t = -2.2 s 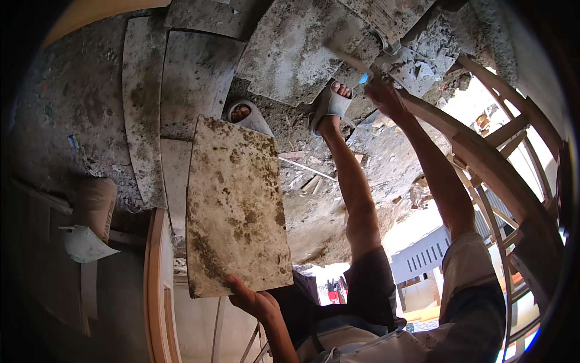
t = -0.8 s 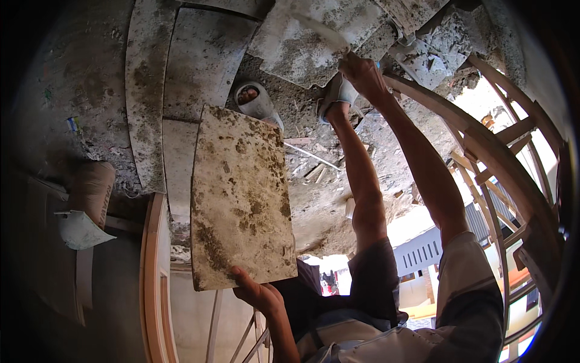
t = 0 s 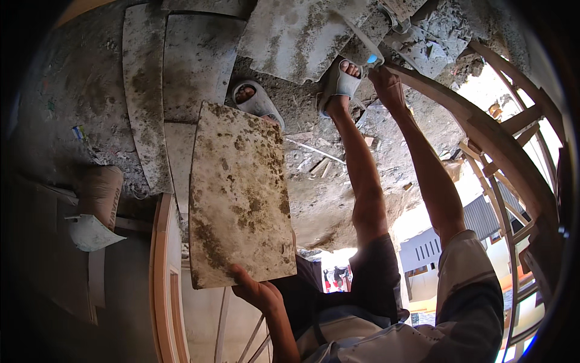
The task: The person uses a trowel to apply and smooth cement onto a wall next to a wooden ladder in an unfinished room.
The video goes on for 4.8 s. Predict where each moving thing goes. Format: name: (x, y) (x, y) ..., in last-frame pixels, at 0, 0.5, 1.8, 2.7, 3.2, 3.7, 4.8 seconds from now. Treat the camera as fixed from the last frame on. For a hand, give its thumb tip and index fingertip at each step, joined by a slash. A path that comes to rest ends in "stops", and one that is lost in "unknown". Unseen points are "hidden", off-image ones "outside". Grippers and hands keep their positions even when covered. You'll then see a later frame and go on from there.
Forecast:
stained rectangular tile: (241, 195) (246, 194) (250, 179) (213, 182) (115, 136) outside outside
metal trowel with wooden handle: (366, 43) (391, 24) (205, 7) (134, 63) (360, 214) (374, 195) (311, 223)
left hand: (233, 269)/(227, 256) (235, 265)/(224, 252) (259, 234)/(257, 224) (224, 242)/(227, 233) (131, 250)/(140, 215) (112, 52)/(137, 35) (244, 262)/(206, 232)
right hand: (368, 75)/(374, 77) (391, 51)/(395, 57) (188, 59)/(189, 48) (153, 88)/(161, 77) (347, 241)/(348, 232) (351, 230)/(360, 219) (292, 264)/(303, 250)

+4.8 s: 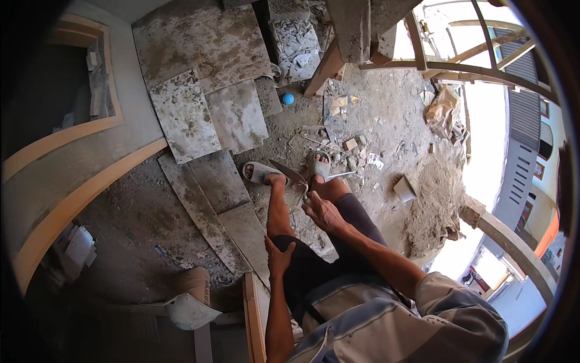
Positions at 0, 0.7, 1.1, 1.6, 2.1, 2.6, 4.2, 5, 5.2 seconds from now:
metal trowel with wooden handle: (294, 177) (401, 225) (411, 239) (409, 211) (413, 201) (411, 173) (368, 8) outside outside
cement-stained plastic bucket: (404, 189) (404, 189) (404, 189) (404, 189) (402, 189) (395, 159) (376, 31) stops
left hand: (294, 244)/(263, 236) (330, 246)/(319, 231) (381, 231)/(377, 214) (394, 222)/(394, 199) (384, 235)/(372, 226) (441, 65)/(446, 49) outside outside outside
right hand: (305, 209)/(308, 200) (393, 232)/(391, 235) (404, 235)/(402, 236) (404, 202)/(400, 205) (406, 194)/(404, 196) (400, 171)/(400, 172) (372, 13)/(366, 14) (367, 4)/(362, 4) outside

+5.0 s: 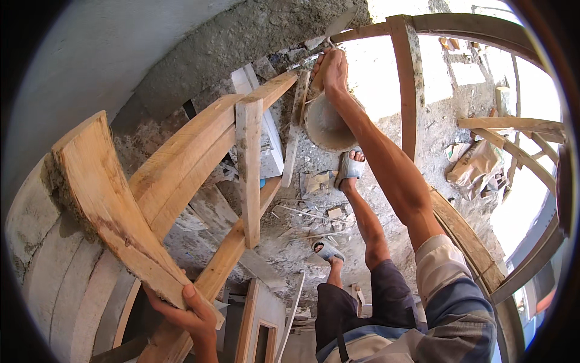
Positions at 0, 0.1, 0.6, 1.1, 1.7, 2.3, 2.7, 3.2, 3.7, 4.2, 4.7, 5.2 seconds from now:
metal trowel with wooden handle: (335, 29) (342, 7) (353, 31) (322, 62) (324, 37) (345, 24) (340, 53) (332, 17) (346, 83) (336, 60) (299, 27) (291, 21)
left hand: (181, 287)/(144, 277) (182, 285)/(145, 275) (182, 289)/(147, 278) (183, 293)/(149, 282) (187, 290)/(151, 278) (185, 291)/(150, 279) (185, 292)/(152, 280) (183, 296)/(149, 283) (185, 291)/(150, 280) (183, 291)/(148, 280) (191, 301)/(144, 294) (185, 296)/(144, 285)
right hand: (335, 49)/(326, 51) (342, 22)/(333, 23) (344, 39)/(333, 42) (322, 78)/(315, 82) (325, 64)/(319, 69) (343, 46)/(340, 51) (342, 77)/(346, 74) (327, 21)/(331, 19) (358, 117)/(359, 107) (333, 92)/(340, 90) (282, 36)/(296, 37) (285, 27)/(290, 31)

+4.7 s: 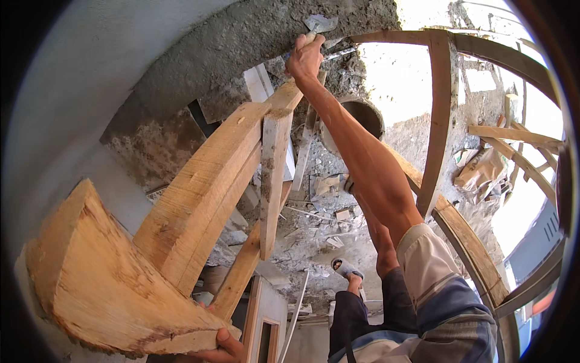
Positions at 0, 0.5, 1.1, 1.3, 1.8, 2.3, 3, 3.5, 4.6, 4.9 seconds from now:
metal trowel with wooden handle: (318, 26) (312, 20) (377, 118) (359, 65) (357, 7) (360, 12) (368, 67) (367, 31) (355, 8) (370, 74)
left hand: (217, 333)/(165, 330) (210, 330)/(163, 321) (207, 323)/(162, 312) (202, 323)/(162, 312) (206, 328)/(164, 319) (208, 329)/(164, 320) (199, 325)/(161, 312) (215, 334)/(166, 318) (201, 330)/(158, 316) (200, 329)/(163, 313)
right hand: (300, 36)/(314, 37) (306, 27)/(310, 31) (371, 151)/(378, 142) (348, 91)/(347, 94) (345, 12)/(350, 20) (348, 19)/(350, 24) (346, 98)/(357, 94) (330, 17)/(336, 26) (356, 1)/(348, 4) (357, 109)/(354, 109)

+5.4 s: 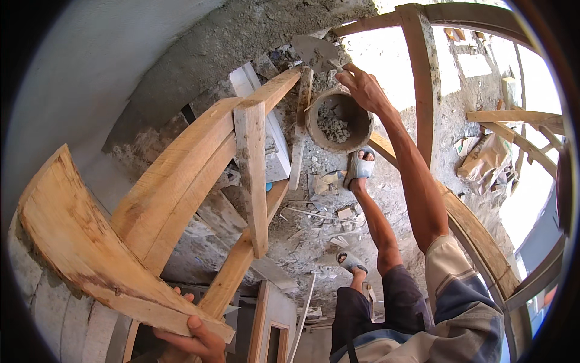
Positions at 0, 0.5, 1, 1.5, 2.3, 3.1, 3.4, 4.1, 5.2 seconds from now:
metal trowel with wooden handle: (319, 54) (267, 31) (322, 60) (340, 98) (286, 2) (358, 121) (359, 28) (339, 20) (287, 54)
left hand: (184, 317)/(147, 302) (194, 328)/(146, 319) (188, 318)/(144, 304) (180, 312)/(144, 291) (195, 325)/(148, 317) (185, 317)/(149, 302) (182, 318)/(147, 303) (184, 318)/(147, 303) (192, 326)/(147, 325)
right hand: (341, 73)/(346, 72) (273, 25)/(278, 24) (335, 77)/(341, 70) (369, 123)/(375, 116) outside (378, 140)/(383, 132) (360, 67)/(369, 59) (335, 50)/(343, 47) (309, 54)/(313, 49)

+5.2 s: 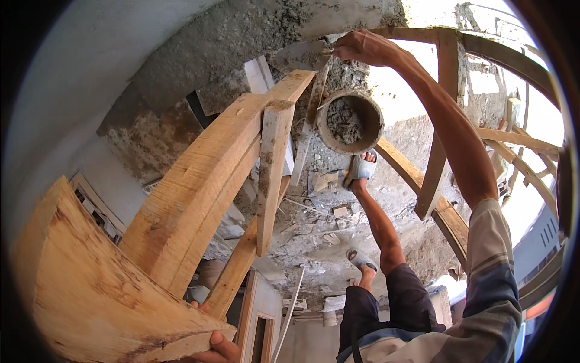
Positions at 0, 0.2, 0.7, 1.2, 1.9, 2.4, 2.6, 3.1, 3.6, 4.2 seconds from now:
metal trowel with wooden handle: (308, 50) (305, 46) (278, 24) (268, 29) (328, 71) (263, 22) (246, 16) (312, 54) (323, 60) (257, 8)
left hand: (202, 333)/(155, 334) (208, 338)/(157, 336) (204, 336)/(156, 338) (206, 333)/(153, 323) (210, 331)/(156, 320) (206, 339)/(158, 337) (211, 345)/(165, 346) (209, 335)/(156, 325) (210, 338)/(154, 330) (214, 341)/(164, 337)
right hand: (333, 55)/(336, 48) (322, 43)/(326, 38) (290, 21)/(304, 18) (301, 32)/(312, 27) (356, 87)/(361, 81) (276, 18)/(287, 14) (261, 15)/(273, 13) (340, 85)/(347, 74) (353, 75)/(360, 71) outside

